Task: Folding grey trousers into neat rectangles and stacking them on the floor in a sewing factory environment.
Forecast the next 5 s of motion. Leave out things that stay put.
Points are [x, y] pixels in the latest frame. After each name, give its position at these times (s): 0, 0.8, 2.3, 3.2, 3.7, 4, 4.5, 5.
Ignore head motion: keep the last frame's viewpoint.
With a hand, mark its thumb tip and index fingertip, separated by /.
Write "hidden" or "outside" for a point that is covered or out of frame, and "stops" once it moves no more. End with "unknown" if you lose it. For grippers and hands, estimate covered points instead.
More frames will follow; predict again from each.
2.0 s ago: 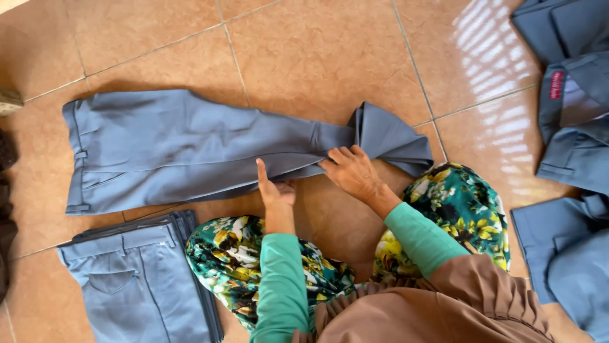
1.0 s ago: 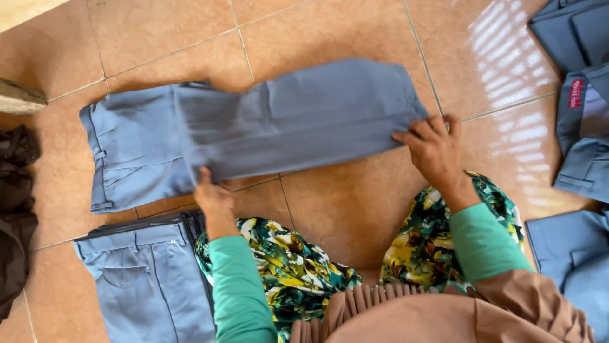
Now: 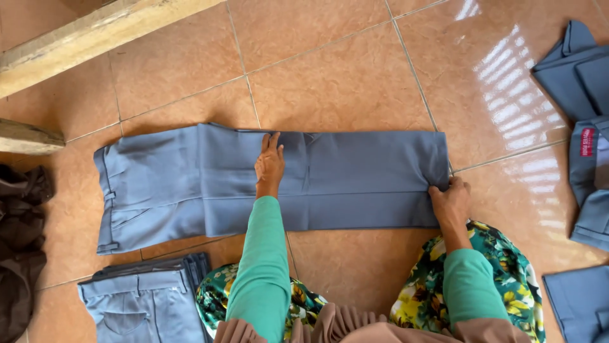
grey trousers: [271, 183] [270, 181] [279, 182] [317, 182] [355, 182] [336, 188] [311, 181] [305, 189]
left hand: [280, 147]/[279, 133] [284, 140]/[275, 138] [310, 178]/[313, 165] [329, 234]/[328, 231] [398, 239]/[399, 201] [426, 226]/[415, 214] [315, 200]/[305, 191] [345, 193]/[340, 172]
right hand: [433, 189]/[449, 180] [429, 194]/[452, 185] [420, 190]/[436, 183] [472, 181]/[482, 170] [549, 144]/[541, 105] [422, 147]/[434, 122] [357, 175]/[358, 165] [340, 191]/[343, 170]

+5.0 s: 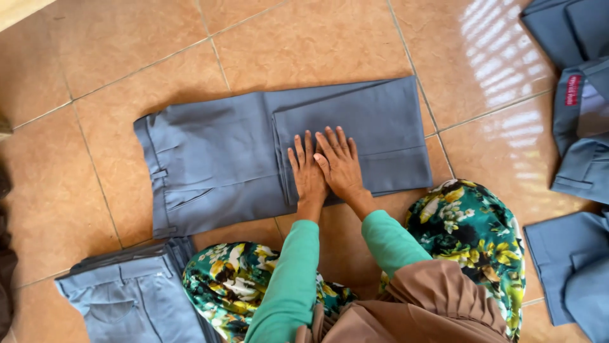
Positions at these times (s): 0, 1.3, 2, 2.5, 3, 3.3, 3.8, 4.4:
grey trousers: [284, 155] [291, 152] [341, 167] [314, 165] [314, 160] [319, 166] [261, 219] [310, 157]
left hand: [326, 157]/[319, 135] [311, 187]/[295, 168] [368, 175]/[377, 169] [266, 184]/[262, 179] [268, 205]/[242, 195] [281, 212]/[270, 206] [232, 225]/[225, 210] [320, 201]/[316, 188]
right hand: [320, 155]/[322, 132] [408, 149]/[426, 128] [366, 159]/[373, 122] [337, 177]/[340, 158] [356, 179]/[354, 159] [353, 226]/[364, 179] [343, 226]/[333, 216] [358, 204]/[366, 182]

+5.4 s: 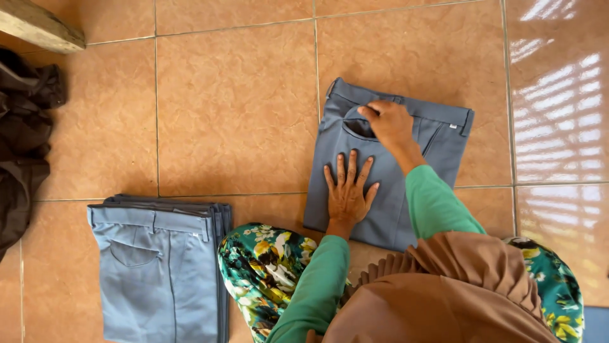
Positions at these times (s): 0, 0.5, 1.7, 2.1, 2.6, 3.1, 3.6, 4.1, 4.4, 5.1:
grey trousers: [385, 164] [382, 167] [386, 167] [380, 168] [369, 194] [258, 209] [161, 274] [157, 274] stops
left hand: [377, 184]/[372, 157] [338, 153]/[327, 132] [339, 189]/[323, 171] [392, 242]/[387, 248] [362, 250]/[345, 236] [194, 284]/[185, 259] outside [162, 342]/outside [152, 288]/[123, 284] [185, 243]/[160, 232]
right hand: [360, 109]/[364, 111] [354, 160]/[357, 136] [416, 197]/[434, 177] [417, 232]/[453, 208] [439, 186]/[430, 181] [318, 154]/[318, 135] [192, 237]/[206, 206] [196, 237]/[203, 199] [172, 253]/[150, 235] [194, 241]/[173, 223]

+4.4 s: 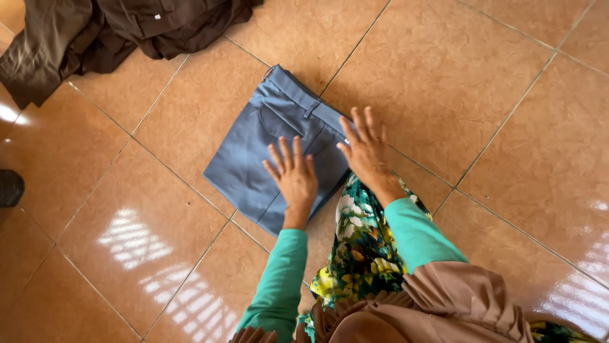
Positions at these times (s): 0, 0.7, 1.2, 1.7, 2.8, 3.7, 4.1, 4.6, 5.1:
left hand: [307, 157]/[295, 138] [351, 144]/[342, 122] [445, 158]/[452, 131] [551, 227]/[566, 202] outside outside outside outside outside
right hand: [340, 143]/[342, 118] [355, 148]/[359, 122] [444, 163]/[467, 144] [551, 230]/[586, 223] outside outside outside outside outside

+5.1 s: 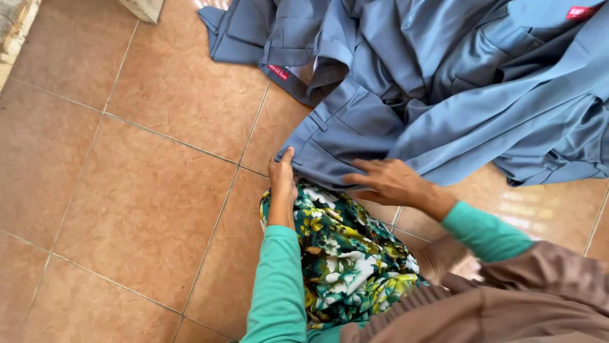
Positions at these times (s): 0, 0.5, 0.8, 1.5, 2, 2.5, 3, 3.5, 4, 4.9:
grey trousers: [428, 133] [400, 80] [366, 104] [255, 148] [197, 213] [198, 234] [156, 286] [145, 310] [147, 307] [125, 331]
left hand: [295, 141]/[276, 150] [239, 71]/[224, 85] [214, 157]/[203, 167] [172, 256]/[164, 261] outside [165, 289]/[194, 285] outside [175, 299]/[203, 289] [175, 293]/[201, 289] outside/[159, 317]
right hand: [354, 193]/[346, 179] [465, 92]/[436, 60] [353, 141]/[333, 131] [236, 168]/[211, 170] [199, 247]/[174, 251] [216, 270]/[195, 269] [205, 290]/[196, 294] [192, 271]/[194, 275] [202, 290]/[200, 282] [211, 261]/[219, 265]

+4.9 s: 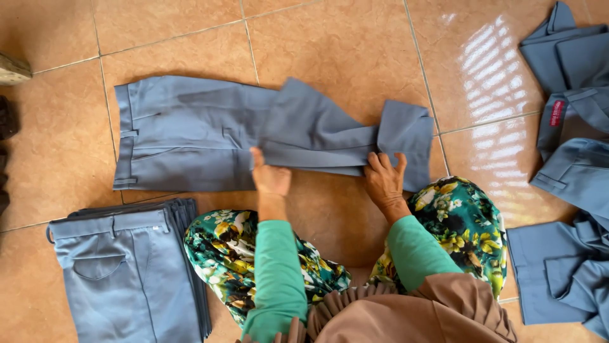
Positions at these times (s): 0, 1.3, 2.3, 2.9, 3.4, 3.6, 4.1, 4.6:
grey trousers: [276, 135] [256, 144] [255, 142] [262, 143] [310, 146] [317, 143] [287, 141] [279, 142]
left hand: [250, 149]/[270, 150] [256, 164]/[248, 182] [258, 171]/[257, 175] [277, 179]/[273, 182] [365, 173]/[366, 159] [409, 169]/[406, 147] [306, 138]/[306, 155] [294, 160]/[282, 155]
right hand: [369, 166]/[369, 174] [376, 182]/[366, 170] [392, 172]/[399, 165] [388, 159]/[402, 151] [473, 143]/[463, 129] [454, 135]/[448, 118] [320, 160]/[331, 137] [384, 156]/[383, 142]

